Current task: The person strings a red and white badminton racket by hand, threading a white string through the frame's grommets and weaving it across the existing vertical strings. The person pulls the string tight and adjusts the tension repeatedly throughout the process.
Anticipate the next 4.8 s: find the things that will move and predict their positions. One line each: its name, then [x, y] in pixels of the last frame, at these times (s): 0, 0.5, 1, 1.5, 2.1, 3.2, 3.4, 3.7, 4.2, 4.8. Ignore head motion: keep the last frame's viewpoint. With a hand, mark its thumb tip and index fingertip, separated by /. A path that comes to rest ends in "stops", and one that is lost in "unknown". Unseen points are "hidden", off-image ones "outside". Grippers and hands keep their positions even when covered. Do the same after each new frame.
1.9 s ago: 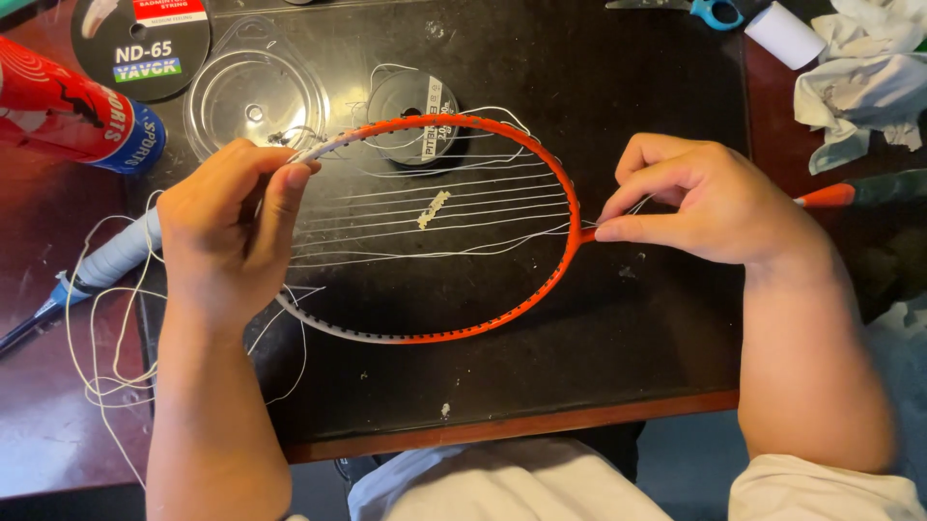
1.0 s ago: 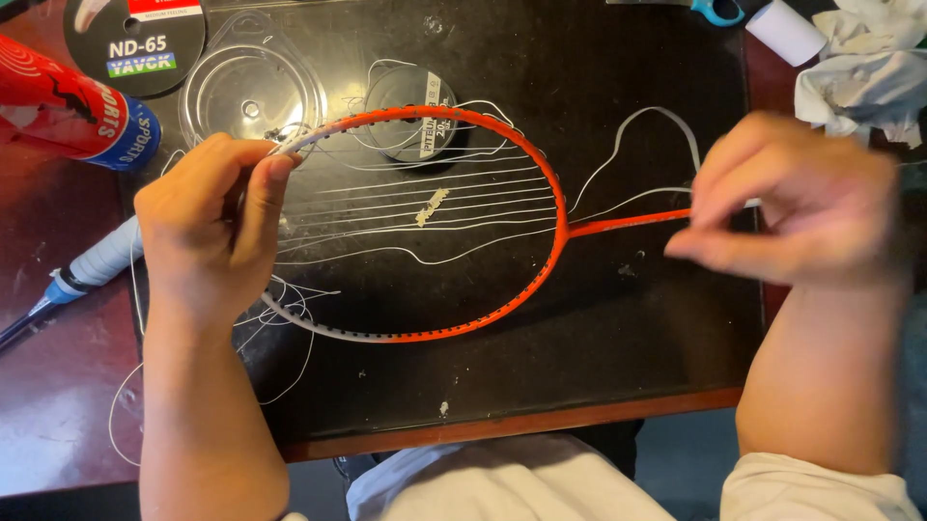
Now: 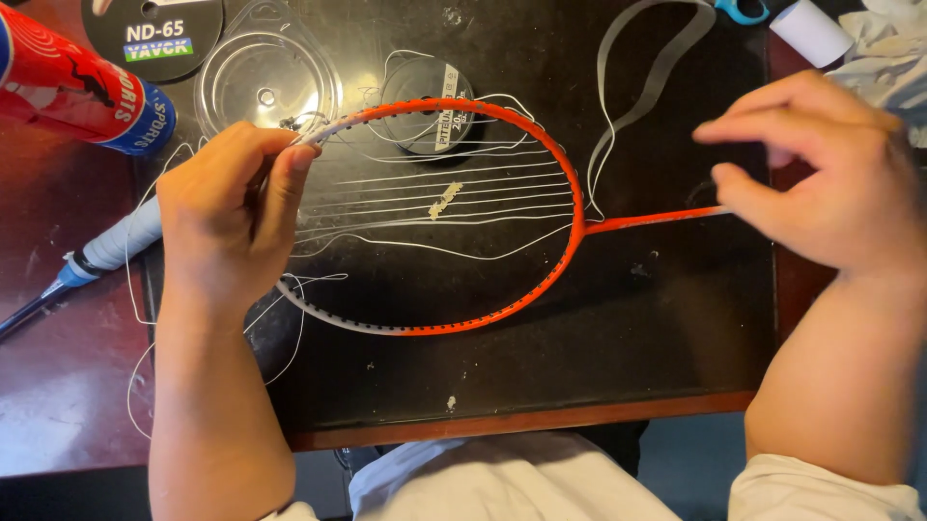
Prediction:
white racket string: [490, 256] [489, 232] [489, 235] [497, 229] [491, 264] [493, 220] [497, 227] [493, 238] [493, 230] [493, 214]
right hand: [722, 177]/[719, 144] [636, 201]/[641, 197] [693, 178]/[685, 155] [732, 155]/[740, 149] [604, 229]/[606, 211] [679, 180]/[678, 178] [783, 127]/[788, 131] [629, 203]/[622, 176] [687, 163]/[694, 151] [612, 231]/[610, 209]

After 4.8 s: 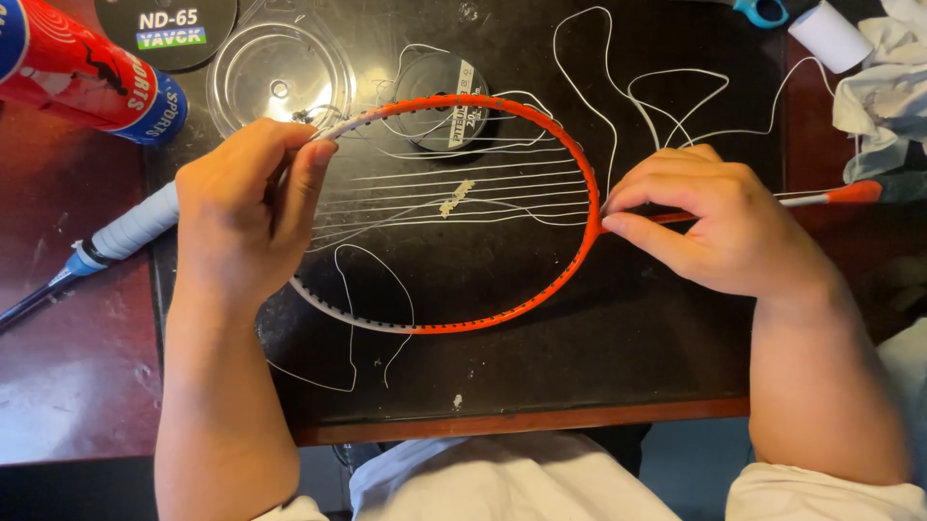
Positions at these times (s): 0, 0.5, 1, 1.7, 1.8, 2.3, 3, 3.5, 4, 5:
white racket string: [501, 211] [499, 254] [501, 237] [498, 237] [499, 250] [516, 288] [510, 234] [507, 223] stops
left hand: [326, 143]/[307, 155] [326, 142]/[309, 152] [322, 143]/[306, 157] [325, 142]/[309, 153] [326, 142]/[312, 154] [326, 159]/[336, 155] stops
right hand: [621, 229]/[619, 207] [768, 144]/[770, 133] [681, 187]/[690, 179] [616, 223]/[619, 211] [637, 201]/[641, 193] [676, 193]/[661, 161] [814, 128]/[812, 113] [617, 228]/[611, 212] [790, 129]/[807, 127] [776, 116]/[781, 116]

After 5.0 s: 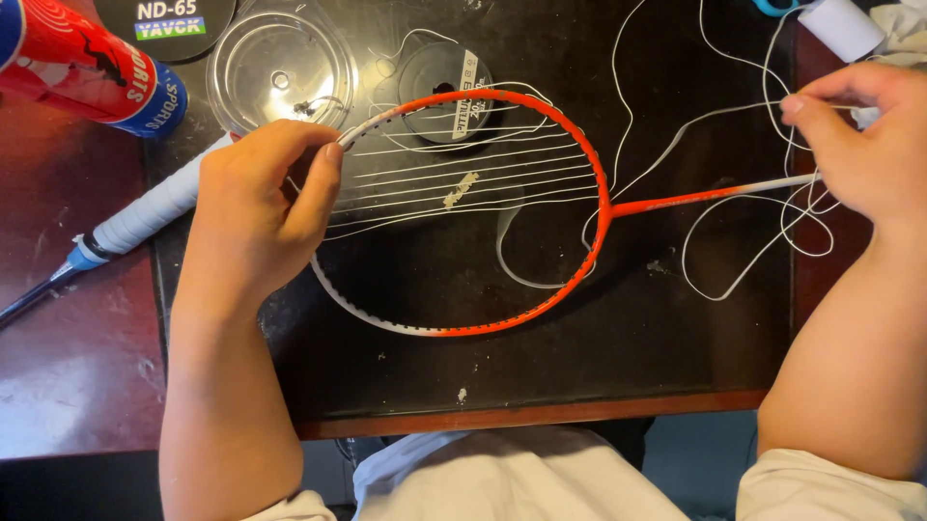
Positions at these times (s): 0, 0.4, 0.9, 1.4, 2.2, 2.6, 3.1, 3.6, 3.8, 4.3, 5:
red and white badminton racket: [605, 211] [604, 214] [604, 215] [605, 216] [608, 218] [625, 219] [651, 185] stops
white racket string: [513, 210] [537, 205] [638, 181] [690, 153] [650, 142] [521, 199] [513, 178] stops
left hand: [336, 152]/[332, 146] [339, 156]/[335, 151] [338, 157]/[335, 148] [338, 157]/[335, 148] [339, 159]/[339, 154] [356, 175]/[365, 154] [341, 216]/[357, 210] [338, 206]/[349, 204] [355, 208]/[348, 206] [338, 196]/[343, 196] [338, 188]/[329, 187]
right hand: [786, 106]/[791, 106] [632, 207]/[634, 174] [679, 174]/[685, 158] [774, 109]/[786, 98] [678, 155]/[684, 145] [638, 188]/[628, 120] [639, 133]/[629, 125] [636, 129]/[632, 121] stops

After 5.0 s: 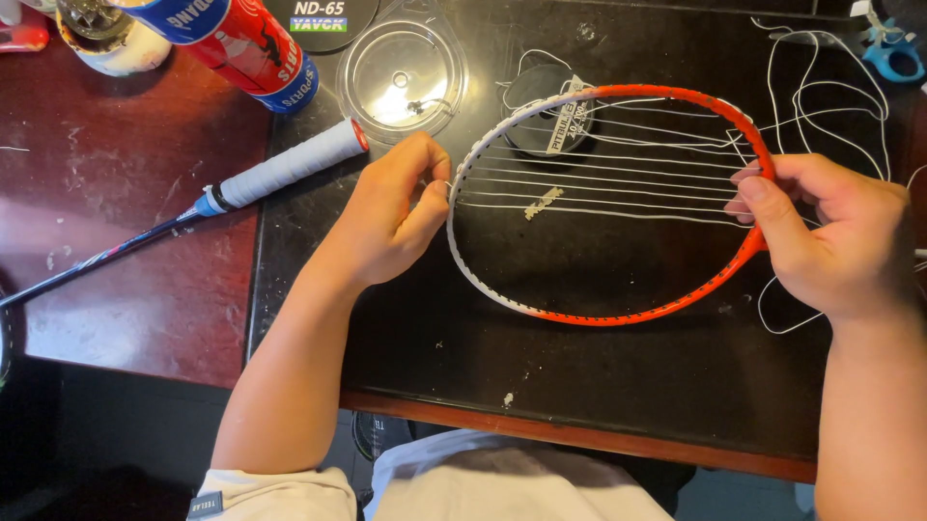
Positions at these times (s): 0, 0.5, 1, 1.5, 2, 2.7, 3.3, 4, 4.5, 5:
white racket string: [605, 213] [601, 224] [605, 202] [606, 229] [607, 226] [602, 240] [606, 204] [600, 216] stops
left hand: [444, 188]/[436, 186] [441, 184]/[439, 170] [441, 202]/[447, 197] [441, 177]/[441, 188] [434, 184]/[438, 152] [435, 219]/[442, 211] [396, 151]/[403, 153] [347, 116]/[341, 112] [438, 202]/[447, 214] [339, 132]/[342, 144]
right hand: [751, 176]/[748, 170] [744, 178]/[744, 176] [746, 179]/[746, 182] [747, 179]/[747, 183] [747, 179]/[748, 186] [748, 179]/[747, 191] [755, 178]/[754, 183] [751, 180]/[750, 182] [750, 182]/[750, 188] [743, 184]/[744, 192]

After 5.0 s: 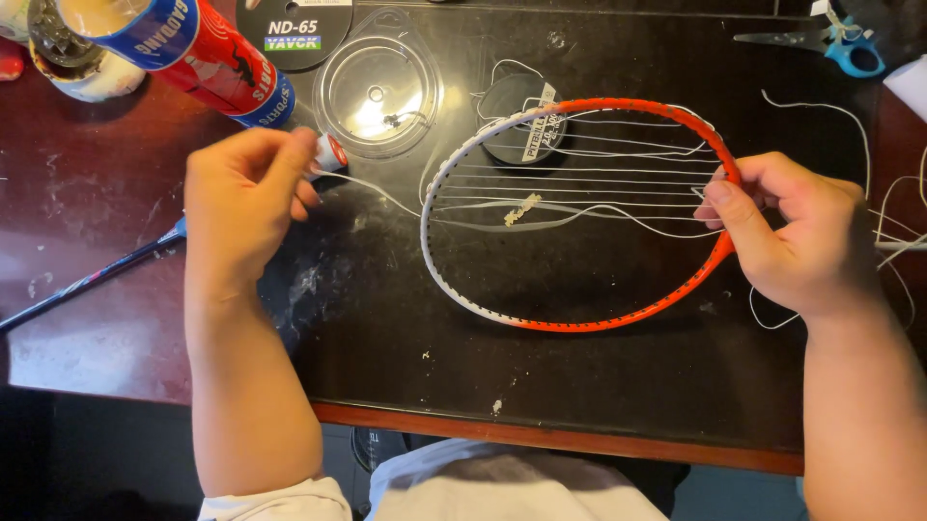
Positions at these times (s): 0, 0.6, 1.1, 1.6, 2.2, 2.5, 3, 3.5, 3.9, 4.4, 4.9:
white racket string: [577, 216] [579, 218] [581, 208] [577, 209] [574, 256] [574, 259] [575, 230] [577, 234] [582, 216] [580, 208] [583, 240]
left hand: [316, 149]/[321, 160] [390, 192]/[395, 196] [372, 212]/[379, 213] [415, 216]/[419, 211] [355, 195]/[351, 216] [393, 225]/[409, 213] [296, 152]/[264, 132] [406, 229]/[411, 208] [310, 189]/[302, 180] [410, 240]/[413, 224] [321, 195]/[332, 168]

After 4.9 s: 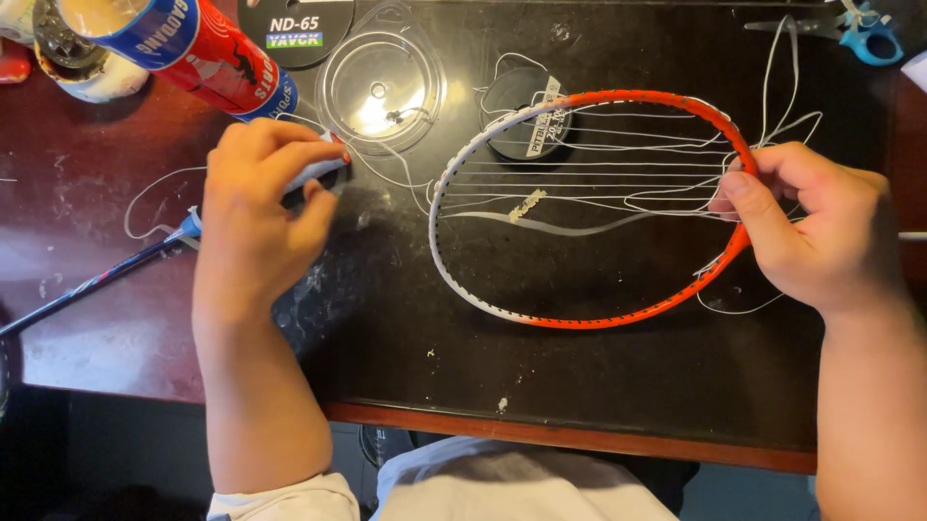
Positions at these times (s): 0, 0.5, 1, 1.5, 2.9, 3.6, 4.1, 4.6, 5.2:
white racket string: [585, 232] [584, 238] [586, 211] [584, 197] [584, 209] [586, 222] [587, 208] [587, 209] [588, 245]
left hand: [319, 189]/[329, 162] [388, 240]/[392, 163] [333, 180]/[325, 178] [417, 234]/[429, 180] [310, 165]/[282, 179] [374, 197]/[365, 204] [387, 229]/[395, 190] [404, 223]/[405, 208] [404, 240]/[417, 200]

